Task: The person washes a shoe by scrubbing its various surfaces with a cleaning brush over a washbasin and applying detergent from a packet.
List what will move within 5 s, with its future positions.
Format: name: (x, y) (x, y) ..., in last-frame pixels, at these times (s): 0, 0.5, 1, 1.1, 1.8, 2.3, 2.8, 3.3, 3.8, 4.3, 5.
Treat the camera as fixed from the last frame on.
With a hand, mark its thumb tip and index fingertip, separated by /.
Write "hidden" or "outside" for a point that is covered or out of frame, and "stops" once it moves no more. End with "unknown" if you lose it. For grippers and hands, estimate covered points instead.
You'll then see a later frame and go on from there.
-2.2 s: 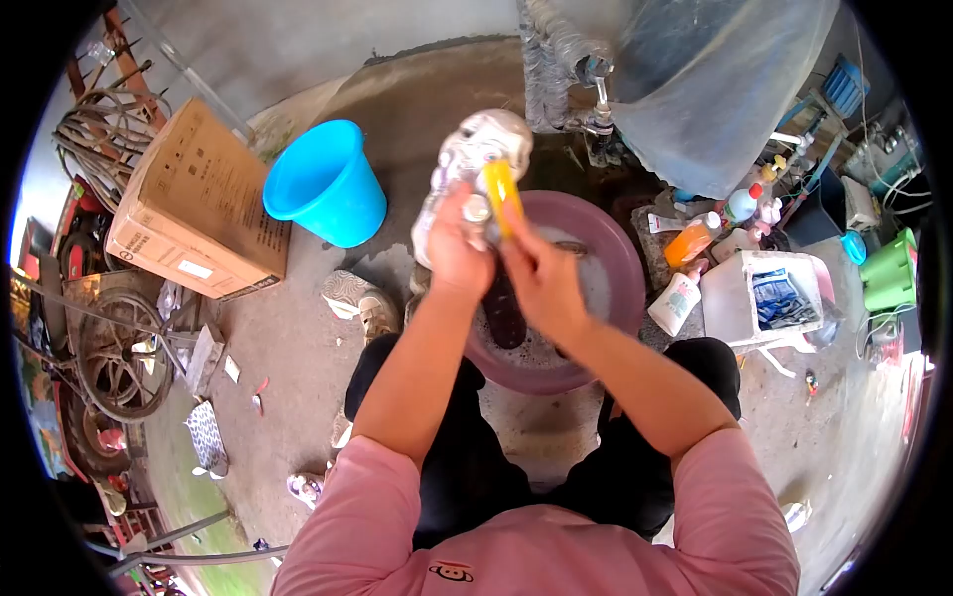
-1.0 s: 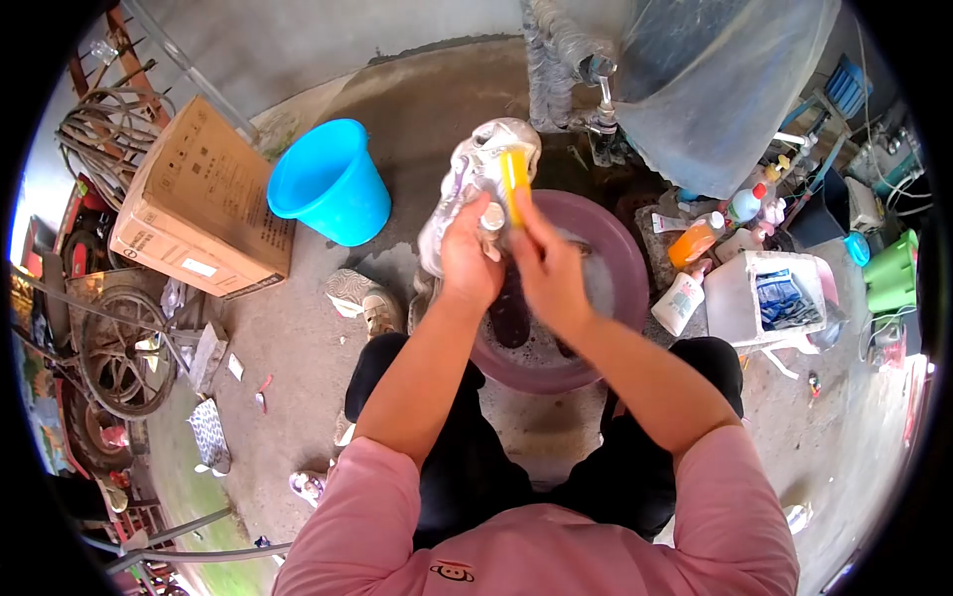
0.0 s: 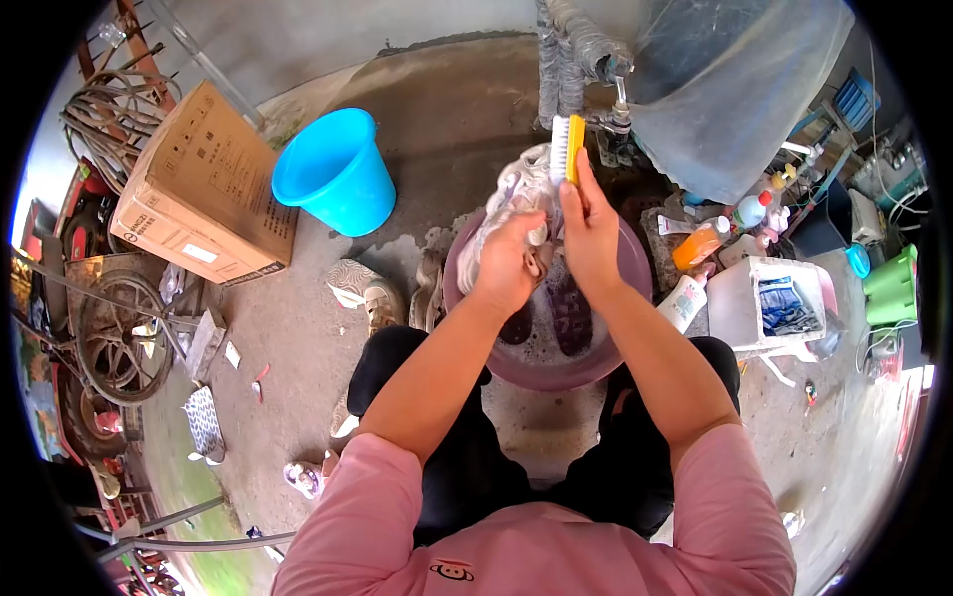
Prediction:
white and purple child's shoe: (511, 201) (488, 173) (489, 187) (491, 194) (478, 194) (491, 213) (513, 230) (492, 212) (491, 207) (559, 226) (536, 197)
yellow scrub brush: (570, 153) (552, 167) (559, 166) (567, 158) (555, 196) (571, 183) (590, 174) (549, 209) (592, 194) (577, 177) (550, 160)
left hand: (532, 211)/(541, 206) (517, 180)/(532, 178) (551, 201)/(541, 191) (551, 215)/(538, 198) (533, 216)/(530, 191) (535, 241)/(548, 204) (554, 250)/(566, 209) (535, 245)/(538, 212) (536, 242)/(525, 250) (507, 193)/(567, 199) (510, 180)/(539, 167)
right hand: (562, 190)/(577, 157) (550, 207)/(565, 165) (570, 203)/(577, 168) (583, 189)/(589, 159) (575, 228)/(576, 200) (588, 216)/(593, 188) (600, 202)/(604, 174) (567, 254)/(569, 212) (605, 231)/(606, 198) (584, 221)/(587, 189) (562, 203)/(565, 167)

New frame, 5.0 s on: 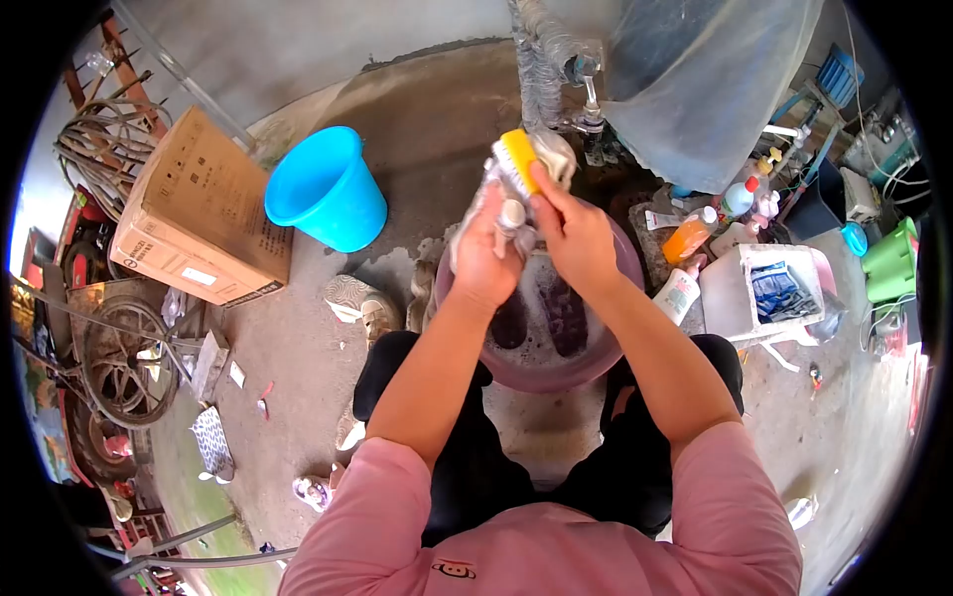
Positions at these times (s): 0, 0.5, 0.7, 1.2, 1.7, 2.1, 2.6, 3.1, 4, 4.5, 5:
white and purple child's shoe: (509, 203) (493, 185) (447, 169) (476, 178) (460, 187) (527, 206) (556, 193) (546, 214) (512, 195) (499, 186) (487, 167)
yellow scrub brush: (520, 165) (531, 156) (484, 214) (529, 163) (547, 179) (599, 135) (635, 126) (609, 130) (538, 147) (530, 185) (497, 223)
left hand: (481, 188)/(511, 173) (465, 193)/(483, 177) (429, 175)/(444, 158) (475, 203)/(475, 180) (419, 194)/(443, 173) (456, 207)/(503, 199) (549, 272)/(542, 219) (544, 265)/(551, 244) (508, 205)/(522, 188) (493, 198)/(510, 185) (451, 178)/(507, 170)
right hand: (535, 206)/(535, 171) (534, 202)/(542, 162) (500, 252)/(504, 208) (532, 197)/(542, 165) (547, 224)/(561, 186) (572, 182)/(585, 180) (603, 170)/(628, 179) (591, 169)/(607, 176) (552, 183)/(557, 150) (540, 224)/(545, 195) (523, 255)/(525, 216)

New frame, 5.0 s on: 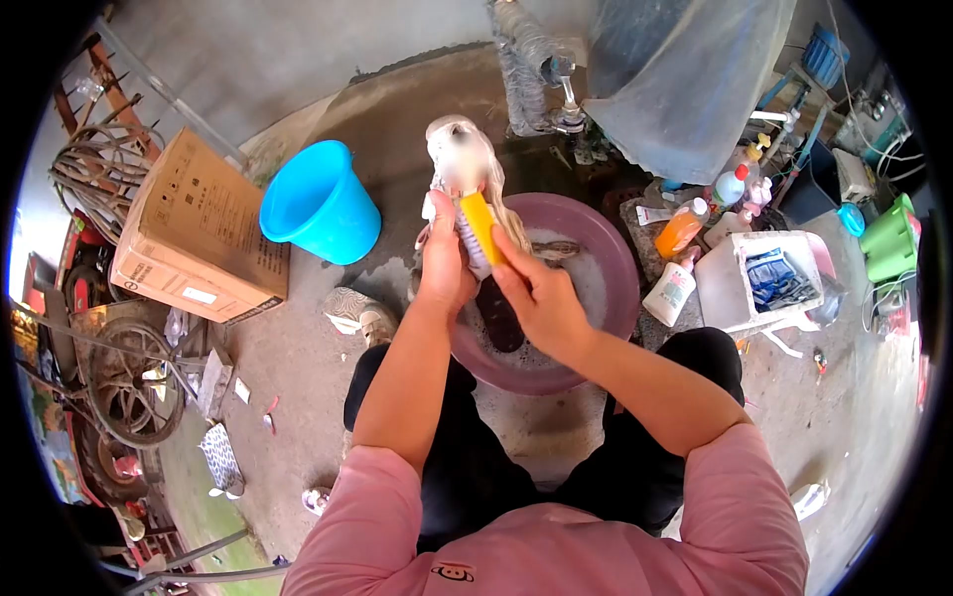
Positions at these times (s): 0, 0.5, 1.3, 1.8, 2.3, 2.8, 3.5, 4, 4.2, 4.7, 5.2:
white and purple child's shoe: (466, 176) (463, 183) (430, 177) (444, 178) (447, 185) (471, 179) (439, 157) (480, 159) (431, 164) (451, 176) (443, 185)
yellow scrub brush: (478, 231) (479, 202) (471, 227) (472, 202) (565, 176) (560, 191) (531, 200) (526, 201) (480, 240) (501, 197) (502, 215)
left hand: (430, 189)/(487, 177) (418, 205)/(490, 183) (357, 208)/(422, 162) (383, 209)/(461, 165) (379, 182)/(429, 150) (462, 189)/(487, 170) (447, 199)/(438, 186) (488, 213)/(469, 202) (443, 210)/(432, 207) (459, 203)/(467, 201) (460, 213)/(450, 210)
right hand: (506, 261)/(506, 222) (503, 243)/(503, 196) (496, 263)/(495, 222) (490, 242)/(494, 201) (548, 212)/(556, 214) (525, 232)/(542, 229) (523, 236)/(541, 217) (519, 219)/(524, 201) (504, 262)/(501, 232) (515, 226)/(514, 188) (510, 235)/(513, 207)

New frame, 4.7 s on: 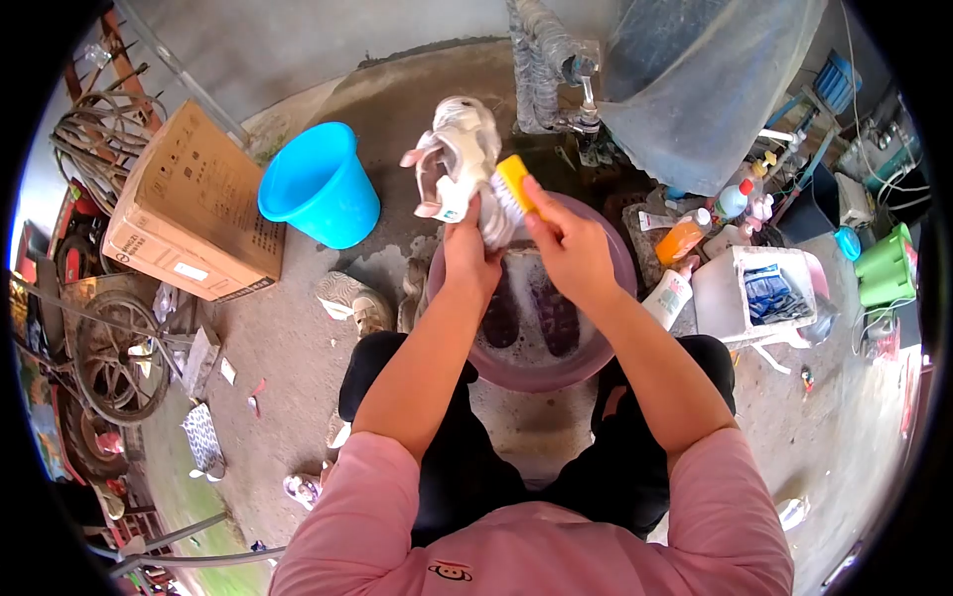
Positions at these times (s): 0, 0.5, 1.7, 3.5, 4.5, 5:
white and purple child's shoe: (465, 164) (455, 173) (494, 199) (566, 237) (519, 280) (507, 207)
yellow scrub brush: (517, 189) (513, 208) (533, 185) (483, 242) (532, 215) (546, 195)
left hand: (471, 193)/(479, 191) (471, 203)/(460, 199) (498, 226)/(494, 217) (515, 263)/(522, 248) (495, 273)/(495, 262) (480, 218)/(477, 211)
right hand: (529, 219)/(530, 181) (521, 228)/(524, 201) (538, 213)/(546, 187) (505, 272)/(520, 233) (540, 223)/(540, 211) (550, 219)/(555, 197)

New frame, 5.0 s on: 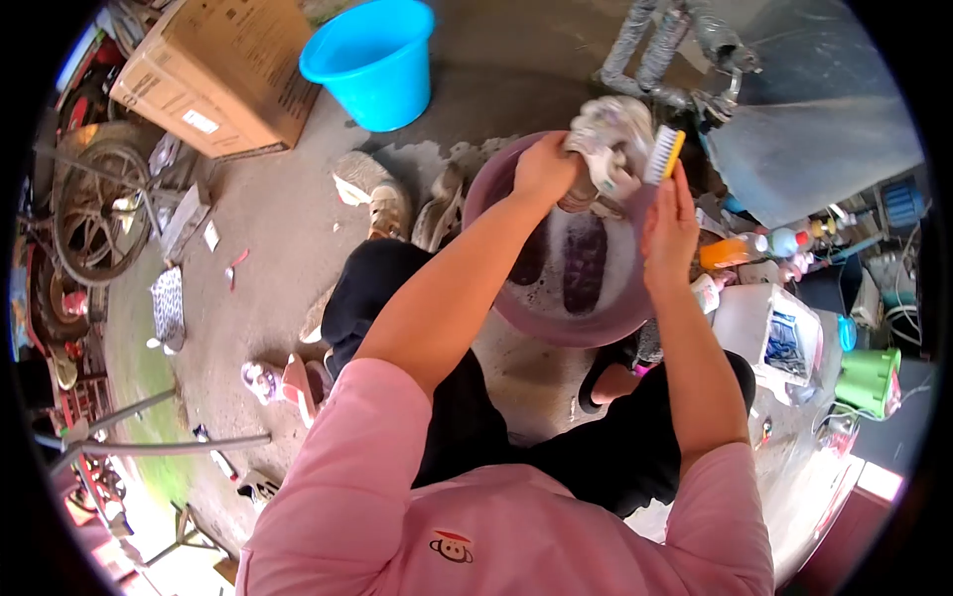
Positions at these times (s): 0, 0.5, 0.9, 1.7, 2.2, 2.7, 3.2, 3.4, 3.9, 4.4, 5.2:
white and purple child's shoe: (608, 149) (545, 109) (544, 104) (594, 98) (594, 99) (581, 92) (594, 122) (609, 139) (660, 183) (640, 234) (577, 152)
yellow scrub brush: (666, 158) (620, 150) (621, 163) (662, 148) (641, 172) (621, 174) (643, 158) (657, 143) (738, 156) (682, 167) (626, 157)
left hand: (577, 148)/(571, 140) (590, 133)/(571, 133) (572, 115)/(565, 117) (623, 137)/(600, 123) (597, 133)/(581, 121) (575, 124)/(565, 113) (591, 151)/(589, 150) (596, 175)/(591, 162) (614, 264)/(624, 174) (632, 255)/(669, 138) (590, 177)/(600, 112)
right hand: (665, 184)/(669, 164) (628, 177)/(640, 148) (624, 195)/(637, 164) (668, 176)/(671, 152) (652, 199)/(653, 174) (638, 202)/(637, 178) (647, 189)/(657, 159) (675, 164)/(683, 144) (709, 189)/(707, 152) (662, 234)/(648, 189) (651, 189)/(655, 155)

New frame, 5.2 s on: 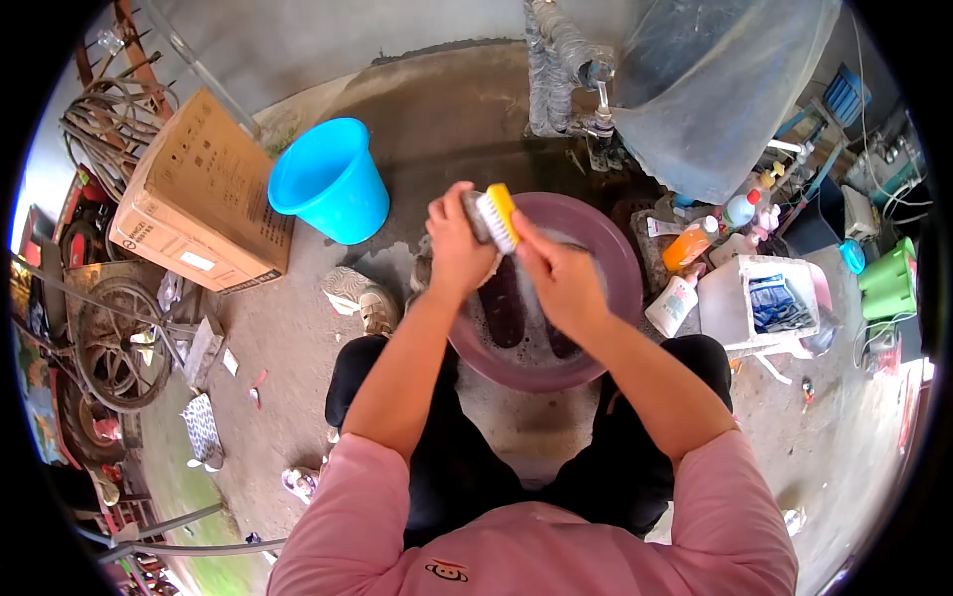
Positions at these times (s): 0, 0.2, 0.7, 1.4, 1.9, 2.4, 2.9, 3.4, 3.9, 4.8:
white and purple child's shoe: (476, 226) (505, 235) (490, 229) (482, 225) (523, 234) (503, 219) (529, 237) (496, 210) (520, 230) (516, 228)
yellow scrub brush: (500, 219) (521, 203) (523, 217) (513, 233) (541, 190) (539, 218) (548, 198) (529, 218) (541, 205) (544, 224)
left hand: (498, 241)/(480, 187) (508, 255)/(499, 194) (497, 239)/(488, 174) (508, 230)/(480, 169) (529, 253)/(519, 185) (512, 234)/(497, 161) (526, 258)/(536, 180) (501, 228)/(484, 151) (518, 250)/(516, 175) (521, 248)/(516, 166)
right hand: (529, 236)/(527, 206) (539, 229)/(538, 202) (543, 244)/(543, 216) (534, 258)/(534, 226) (561, 211)/(559, 186) (560, 240)/(556, 220) (567, 227)/(561, 212) (556, 243)/(554, 220) (561, 233)/(555, 213) (565, 245)/(551, 231)

